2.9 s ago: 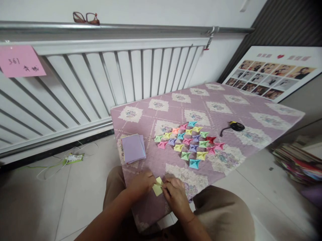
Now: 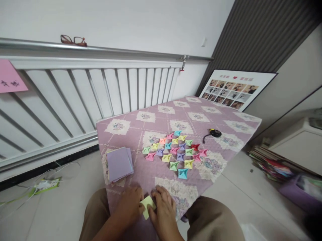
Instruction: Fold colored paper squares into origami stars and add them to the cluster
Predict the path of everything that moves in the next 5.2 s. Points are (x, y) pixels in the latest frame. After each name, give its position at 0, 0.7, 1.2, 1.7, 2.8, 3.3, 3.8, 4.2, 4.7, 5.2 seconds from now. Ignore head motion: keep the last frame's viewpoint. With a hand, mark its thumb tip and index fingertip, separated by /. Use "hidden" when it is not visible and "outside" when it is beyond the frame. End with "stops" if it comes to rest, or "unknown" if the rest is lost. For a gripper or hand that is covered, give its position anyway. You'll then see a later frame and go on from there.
yellow origami paper: (148, 206) (150, 206) (153, 212) (153, 209) (155, 210) (153, 210) (151, 210) (152, 207) (157, 203) (161, 191)
left hand: (139, 207)/(142, 201) (140, 204)/(143, 206) (145, 213)/(147, 216) (144, 214)/(146, 217) (151, 216)/(153, 214) unknown
right hand: (153, 207)/(151, 196) (156, 205)/(154, 207) (161, 212)/(157, 217) (160, 211)/(159, 214) (163, 209)/(159, 201) unknown

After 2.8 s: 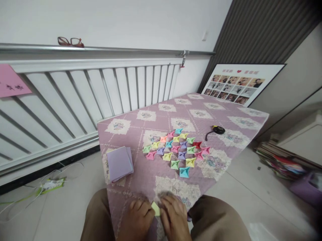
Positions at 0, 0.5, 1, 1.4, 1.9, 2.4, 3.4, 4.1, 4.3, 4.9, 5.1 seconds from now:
yellow origami paper: (155, 209) (154, 209) (152, 209) (153, 206) (157, 202) (161, 190) (170, 196) (168, 197) (168, 197) (165, 194) (164, 194)

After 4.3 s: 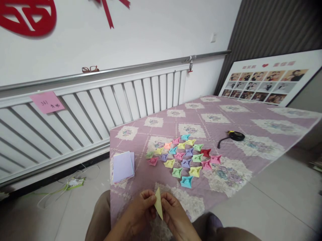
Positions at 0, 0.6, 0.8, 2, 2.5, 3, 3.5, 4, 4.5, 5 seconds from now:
left hand: (157, 196)/(153, 200) (156, 192)/(155, 194) (157, 192)/(156, 194) (160, 200)/(157, 203) (163, 202)/(159, 193) (164, 206)/(165, 212) (162, 210)/(164, 216) (162, 206)/(164, 211) (158, 200)/(158, 200) (150, 202)/(152, 203)
right hand: (160, 199)/(159, 203) (159, 197)/(160, 201) (160, 197)/(158, 201) (161, 197)/(164, 204) (158, 199)/(158, 201) (162, 195)/(163, 199) (162, 194)/(165, 201) (161, 195)/(161, 200) (158, 197)/(159, 199) (160, 204)/(156, 201)

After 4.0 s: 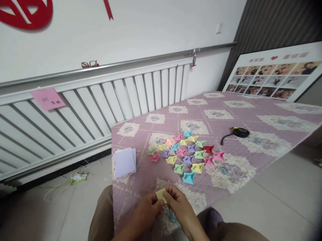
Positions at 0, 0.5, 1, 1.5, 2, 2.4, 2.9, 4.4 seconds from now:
yellow origami paper: (162, 197) (160, 199) (157, 199) (155, 199) (155, 200) (155, 199) (155, 199) (156, 203)
left hand: (164, 201)/(166, 207) (160, 196)/(160, 196) (152, 197)/(154, 199) (150, 196)/(152, 198) (151, 198)/(151, 202) (149, 202)/(149, 205) (150, 212)/(155, 201) (151, 200)/(152, 201)
right hand: (163, 191)/(163, 196) (161, 193)/(161, 195) (162, 200)/(159, 197) (162, 198)/(159, 199) (160, 198)/(160, 203) (162, 203)/(158, 205) (161, 212)/(155, 200) (158, 201)/(158, 202)

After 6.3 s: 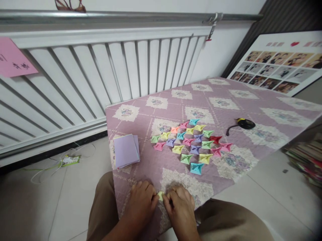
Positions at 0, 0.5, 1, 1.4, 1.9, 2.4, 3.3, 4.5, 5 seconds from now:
yellow origami paper: (160, 196) (162, 196) (161, 196) (161, 196) (160, 199) (161, 201) (166, 202) (156, 199) (157, 201)
left hand: (155, 194)/(154, 197) (159, 205)/(161, 200) (152, 205)/(157, 198) (153, 204)/(157, 197) (148, 203)/(154, 202) (156, 199)/(158, 200) (153, 199)/(153, 201) (148, 201)/(153, 202) (148, 201)/(154, 202)
right hand: (166, 194)/(168, 200) (169, 212)/(161, 201) (168, 217)/(162, 204) (169, 209)/(164, 197) (167, 199)/(166, 202) (166, 200)/(164, 203) (176, 206)/(174, 207) (162, 195)/(156, 190) (162, 197)/(156, 193)

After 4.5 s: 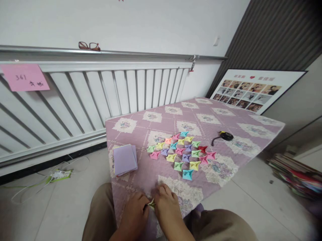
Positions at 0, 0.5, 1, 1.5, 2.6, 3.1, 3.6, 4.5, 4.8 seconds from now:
yellow origami paper: (152, 204) (153, 205) (158, 186) (161, 163) stops
lavender paper square: (124, 159) (124, 159) (124, 159) (124, 159) (125, 157) (123, 155) (130, 167) (150, 201) (150, 201)
left hand: (144, 206)/(149, 207) (145, 206)/(150, 207) (148, 189)/(150, 192) (154, 165)/(156, 167) (125, 171)/(127, 164) (122, 166)/(126, 166) (125, 182)/(129, 184) (135, 216)/(138, 216) (136, 208)/(136, 213)
right hand: (157, 199)/(152, 196) (157, 201)/(152, 198) (173, 188)/(169, 188) (174, 190)/(171, 191) unknown

